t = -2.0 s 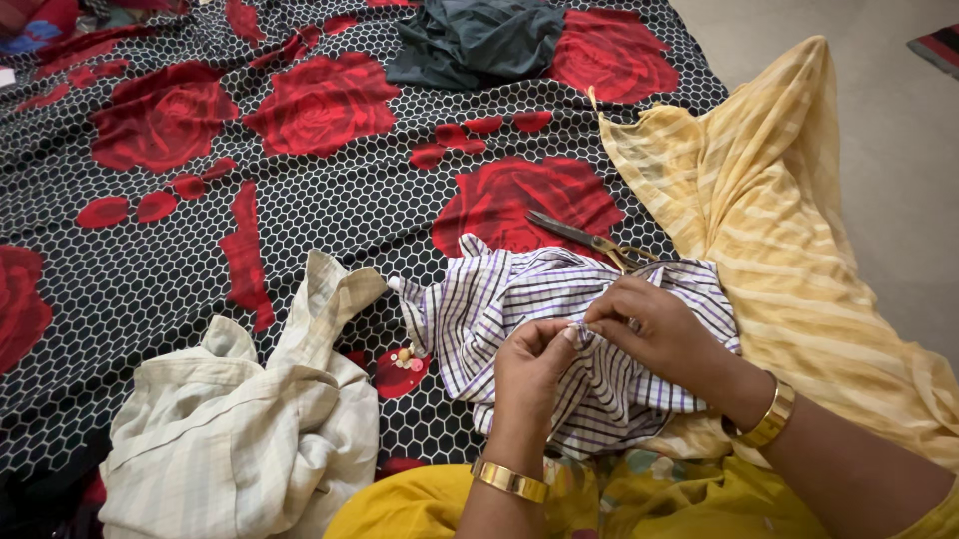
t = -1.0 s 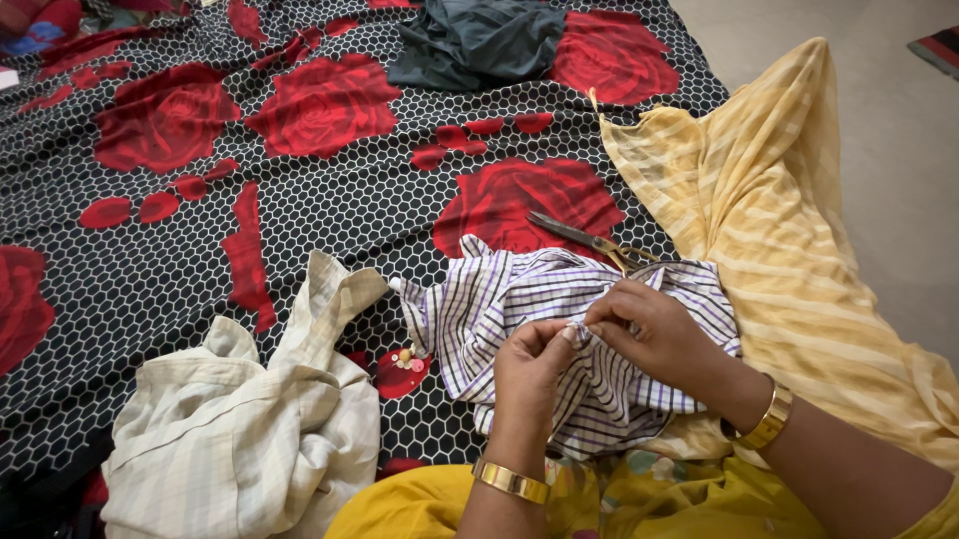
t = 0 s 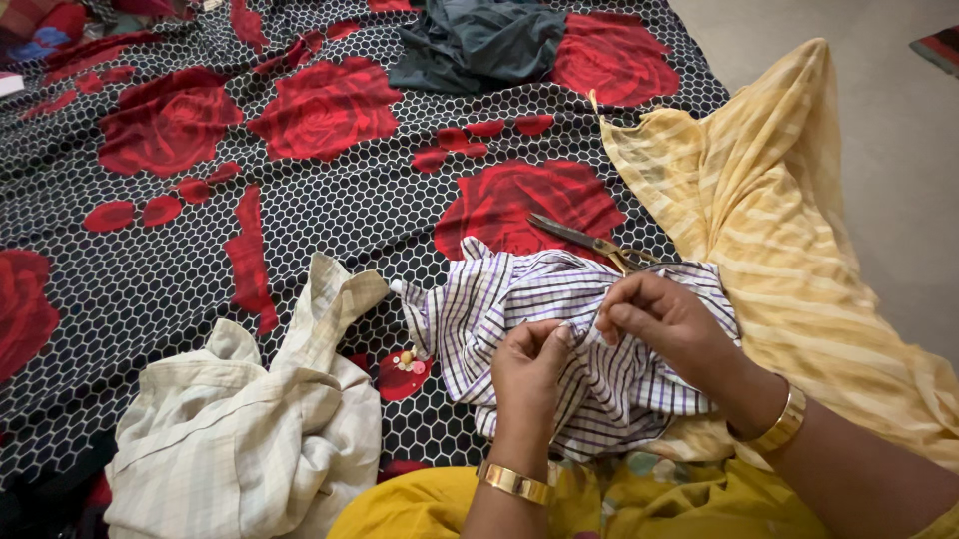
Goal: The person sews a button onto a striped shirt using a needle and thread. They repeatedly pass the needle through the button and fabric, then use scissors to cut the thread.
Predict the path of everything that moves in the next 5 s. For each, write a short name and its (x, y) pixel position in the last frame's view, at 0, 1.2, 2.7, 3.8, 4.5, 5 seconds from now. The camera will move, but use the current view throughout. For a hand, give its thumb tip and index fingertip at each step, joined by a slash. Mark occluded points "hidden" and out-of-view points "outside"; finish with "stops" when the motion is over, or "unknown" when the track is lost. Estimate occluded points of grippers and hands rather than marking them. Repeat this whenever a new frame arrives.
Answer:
left hand: (564, 330)/(565, 327) (568, 330)/(570, 327) (580, 342)/(574, 340) (576, 337)/(577, 336) (560, 326)/(562, 319) (567, 328)/(568, 322)
right hand: (619, 315)/(610, 313) (598, 334)/(593, 321) (585, 346)/(589, 333) (654, 284)/(644, 287) (601, 336)/(596, 332) (599, 333)/(594, 325)

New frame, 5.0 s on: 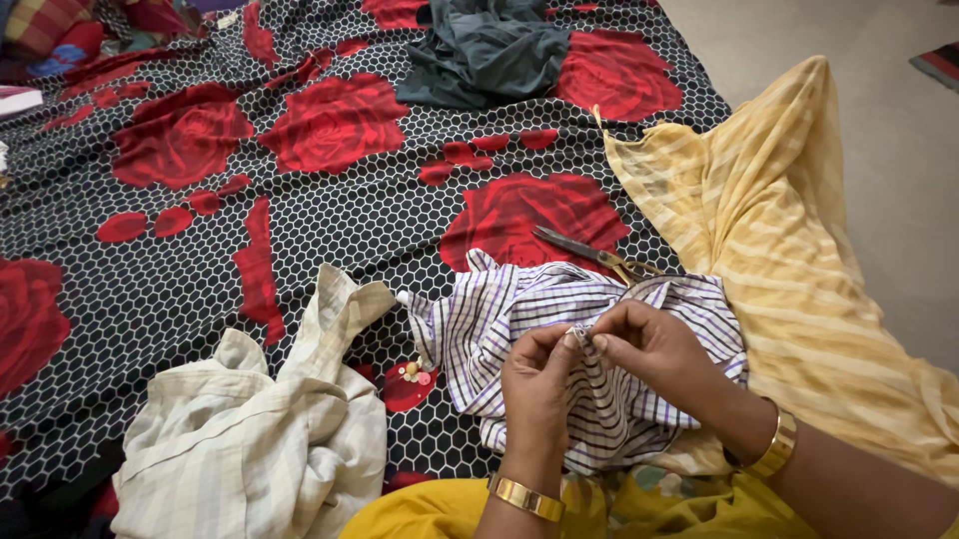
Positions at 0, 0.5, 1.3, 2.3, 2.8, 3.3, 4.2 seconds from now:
purple and white striped shirt: (583, 356) (585, 358) (585, 357) (583, 362) (583, 360) (584, 361) (605, 355)
needle with white thread: (587, 335) (588, 338) (589, 336) (585, 338) (585, 339) (592, 343) (616, 328)
left hand: (570, 338)/(572, 332) (572, 338)/(573, 332) (573, 338)/(573, 331) (577, 340)/(578, 337) (563, 337)/(561, 334) (557, 336)/(558, 333) (607, 360)/(604, 354)
right hand: (602, 343)/(597, 335) (604, 345)/(599, 337) (599, 344)/(599, 334) (603, 337)/(595, 334) (628, 342)/(620, 340) (642, 335)/(633, 334) (662, 297)/(655, 291)

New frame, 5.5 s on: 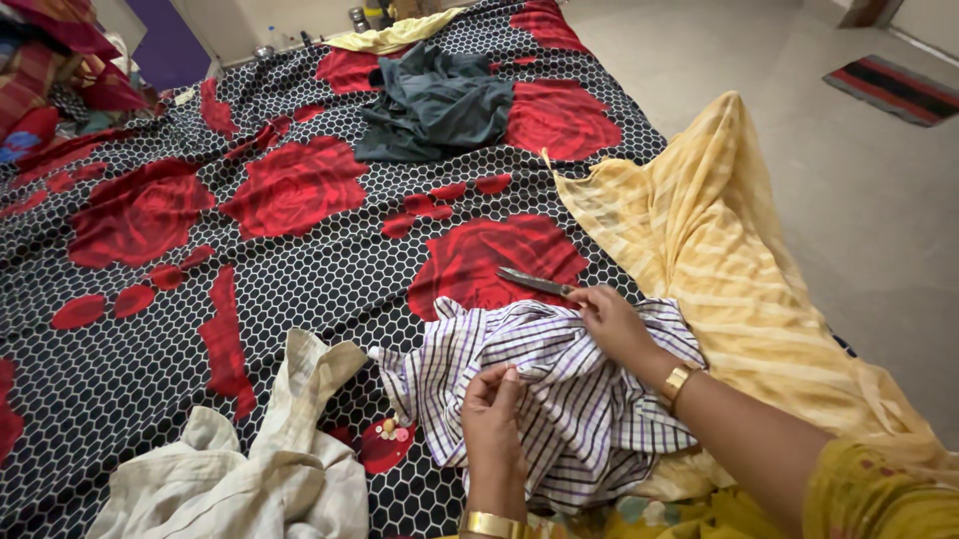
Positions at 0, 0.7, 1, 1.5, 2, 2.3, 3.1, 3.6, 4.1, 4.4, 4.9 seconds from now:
gold-handled scissors: (565, 290) (566, 297) (562, 291) (542, 291) (527, 269) (531, 307) (576, 423) (574, 425) stops
purple and white striped shirt: (547, 389) (550, 400) (550, 393) (555, 395) (550, 392) (537, 401) (539, 412) stops
left hand: (510, 371)/(510, 366) (510, 373)/(509, 374) (519, 375)/(519, 374) (534, 379)/(535, 381) (517, 376)/(519, 374) (492, 369)/(493, 371) (472, 372)/(471, 371) (469, 374)/(466, 373) (478, 374)/(478, 373) (486, 375)/(485, 374) (488, 375)/(488, 374)
right hand: (584, 308)/(574, 297) (602, 321)/(600, 310) (595, 311)/(591, 303) (580, 309)/(573, 308) (553, 291)/(562, 285) (554, 342)/(567, 351) (612, 455)/(628, 459) (609, 458)/(625, 463) (599, 460)/(616, 463) (594, 462)/(606, 465) (591, 465)/(609, 469)

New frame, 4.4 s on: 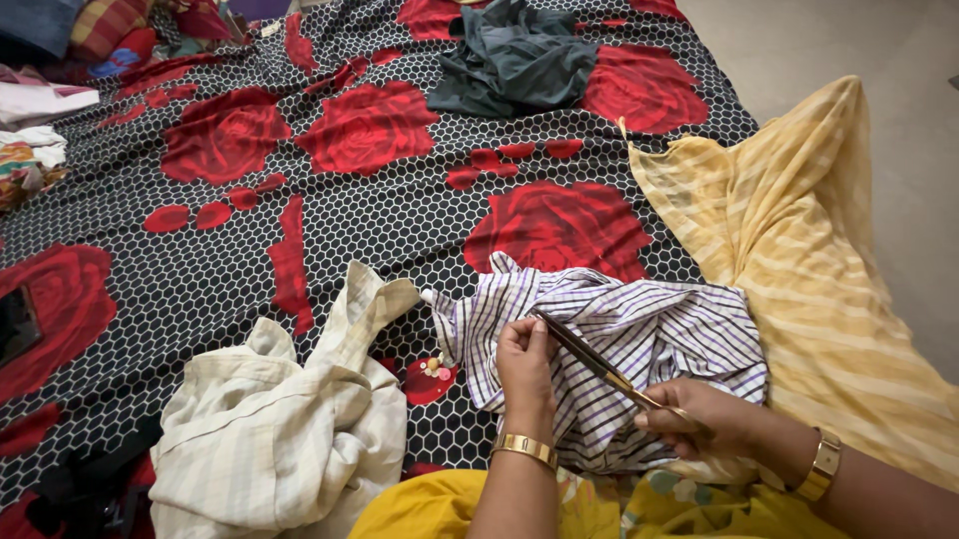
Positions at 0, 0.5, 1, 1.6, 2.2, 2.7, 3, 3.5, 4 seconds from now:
gold-handled scissors: (617, 382) (615, 380) (608, 376) (610, 365) (600, 239) (602, 249) stops
purple and white striped shirt: (586, 368) (587, 368) (582, 370) (583, 367) (590, 347) (594, 354) (601, 354) stops
left hand: (540, 323)/(539, 322) (541, 323)/(541, 323) (543, 322)/(542, 323) (542, 321)/(542, 323) (548, 317)/(549, 318) (561, 320)/(563, 320) (588, 328)/(593, 327) (602, 340)/(598, 341) (600, 335)/(595, 332)
right hand: (635, 420)/(647, 425) (632, 423)/(649, 429) (625, 415)/(645, 422) (630, 401)/(644, 411) (628, 267)/(627, 257) (628, 266)/(622, 260) (609, 326)/(588, 308) (613, 341)/(611, 339) (607, 337)/(601, 331)

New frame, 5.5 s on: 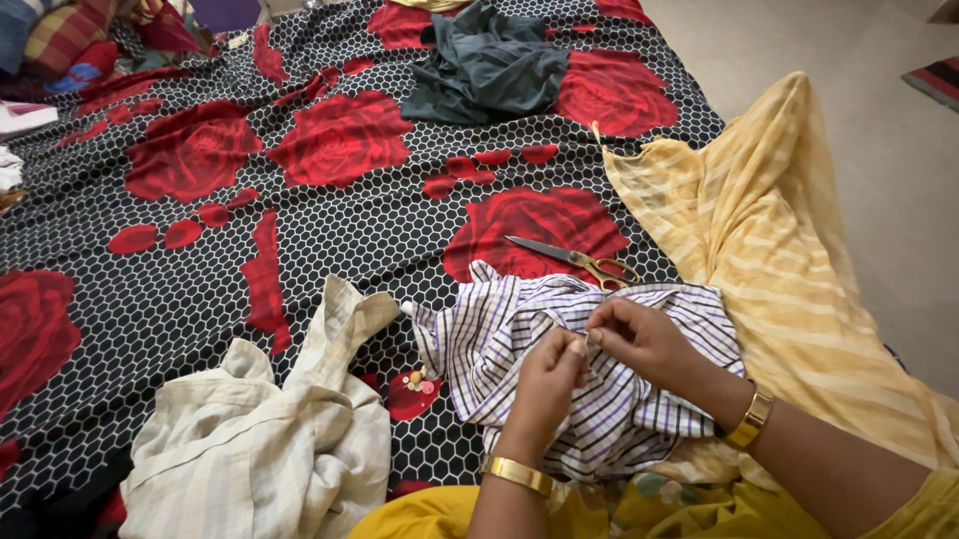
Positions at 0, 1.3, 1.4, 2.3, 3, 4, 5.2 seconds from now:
left hand: (581, 345)/(586, 356) (572, 336)/(570, 334) (572, 343)/(576, 336) (575, 343)/(576, 352) (568, 334)/(569, 339) (567, 348)/(565, 345) (572, 347)/(576, 343)
right hand: (594, 338)/(593, 333) (584, 353)/(584, 346) (585, 348)/(585, 342) (604, 326)/(604, 323) (586, 365)/(578, 355) (590, 361)/(588, 350) (599, 342)/(596, 341)

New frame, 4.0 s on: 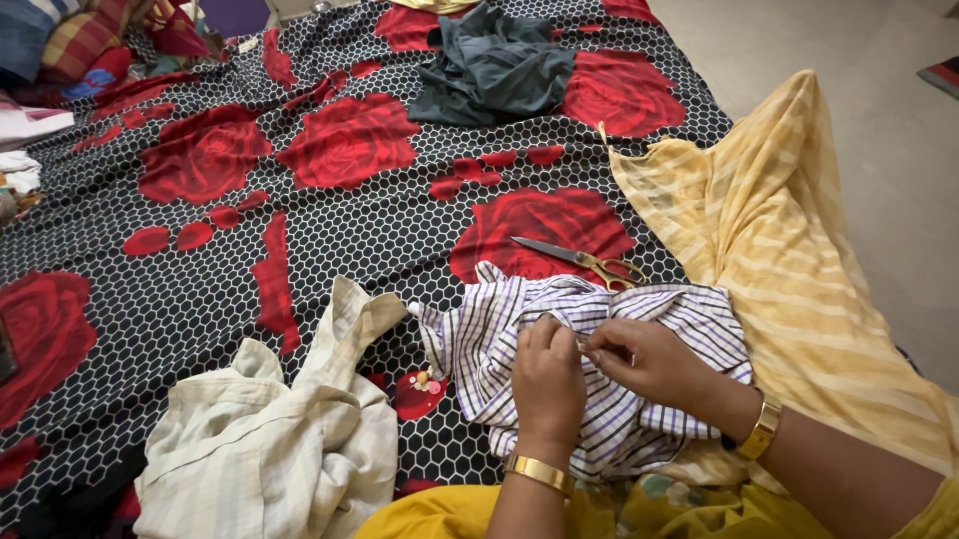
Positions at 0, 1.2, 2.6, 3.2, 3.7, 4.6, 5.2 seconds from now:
needle with white thread: (583, 349) (593, 338) (603, 331) (580, 337) hidden hidden hidden
right hand: (596, 360)/(594, 349) (605, 341)/(603, 340) (621, 321)/(618, 323) (596, 354)/(592, 348) (595, 351)/(596, 336) (593, 353)/(588, 342) (593, 355)/(592, 343)

